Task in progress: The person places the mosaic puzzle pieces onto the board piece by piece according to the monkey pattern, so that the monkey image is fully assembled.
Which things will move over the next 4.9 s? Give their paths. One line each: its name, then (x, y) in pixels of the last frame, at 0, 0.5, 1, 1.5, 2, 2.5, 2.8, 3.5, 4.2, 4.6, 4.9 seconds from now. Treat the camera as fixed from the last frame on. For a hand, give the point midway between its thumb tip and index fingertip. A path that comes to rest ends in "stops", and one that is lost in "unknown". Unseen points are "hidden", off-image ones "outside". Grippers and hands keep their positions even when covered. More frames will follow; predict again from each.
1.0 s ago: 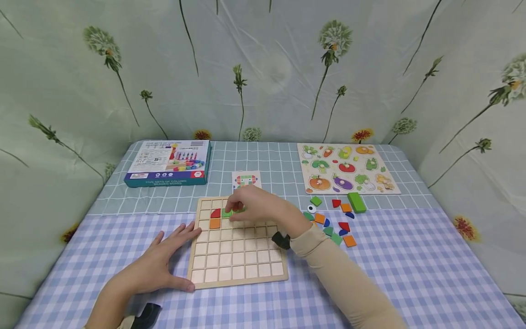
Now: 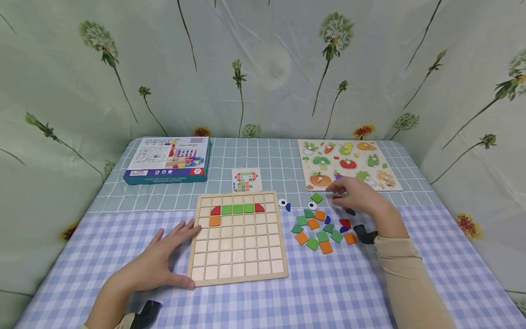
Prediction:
red quarter-circle tile: (337, 200) (337, 200) (333, 199) (331, 198) (311, 195) (280, 200) (264, 201) (227, 217) (214, 230) stops
right hand: (327, 199) (332, 202) (331, 203) (331, 204) (312, 201) (281, 205) (264, 206) (228, 222) (218, 235) stops

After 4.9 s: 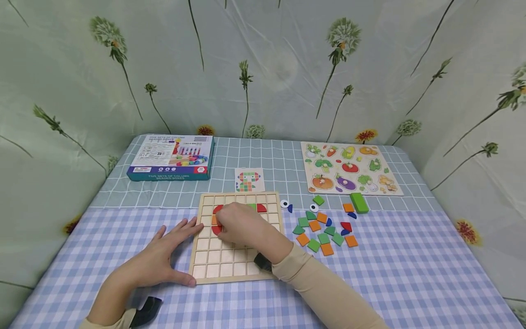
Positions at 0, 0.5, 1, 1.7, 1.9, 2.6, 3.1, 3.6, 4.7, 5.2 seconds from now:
right hand: (221, 234) (219, 233) (223, 227) (274, 209) (284, 208) (310, 207) (321, 208) (322, 218) (310, 249) (311, 250)

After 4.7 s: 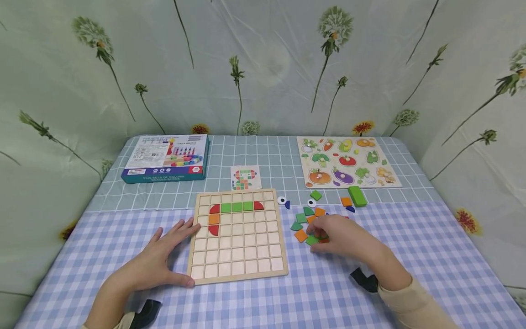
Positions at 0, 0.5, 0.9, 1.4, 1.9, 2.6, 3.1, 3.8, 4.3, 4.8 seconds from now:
bright green square tile: (311, 240) (311, 240) (312, 238) (281, 223) (239, 223) (225, 229) (223, 229) (222, 226) (225, 230) (225, 230)
right hand: (308, 245) (309, 247) (308, 243) (277, 228) (234, 227) (219, 235) (218, 234) (210, 234) (216, 228) (268, 209)

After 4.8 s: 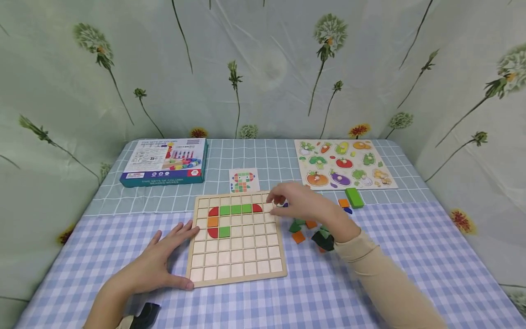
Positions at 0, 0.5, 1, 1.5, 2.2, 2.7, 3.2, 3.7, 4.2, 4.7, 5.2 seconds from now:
teal green square tile: (299, 221) (299, 221) (299, 221) (299, 220) (300, 219) (282, 216) (255, 224) (249, 228) stops
right hand: (267, 211) (301, 213) (302, 220) (300, 223) (299, 223) (280, 220) (253, 228) (245, 232) (243, 233) (260, 224) (311, 216)

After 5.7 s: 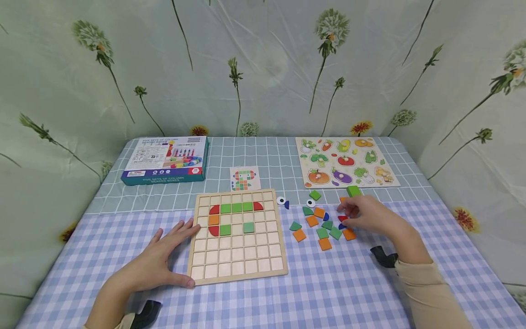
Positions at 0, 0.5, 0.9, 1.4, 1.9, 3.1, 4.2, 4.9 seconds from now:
red quarter-circle tile: (342, 218) (342, 219) (343, 219) (344, 217) (344, 215) (274, 222) (259, 226) (259, 226)
right hand: (338, 220) (343, 223) (342, 222) (341, 221) (341, 220) (270, 226) (255, 229) (267, 215)

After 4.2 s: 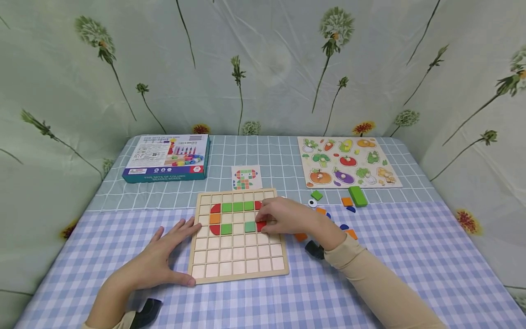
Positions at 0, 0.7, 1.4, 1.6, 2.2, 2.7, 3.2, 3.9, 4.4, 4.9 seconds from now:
orange square tile: (321, 211) (321, 211) (321, 211) (320, 212) (321, 210) (299, 206) (270, 210) (261, 214) stops
right hand: (257, 229) (269, 215) (316, 212) (317, 215) (318, 212) (296, 209) (267, 213) (259, 215) stops

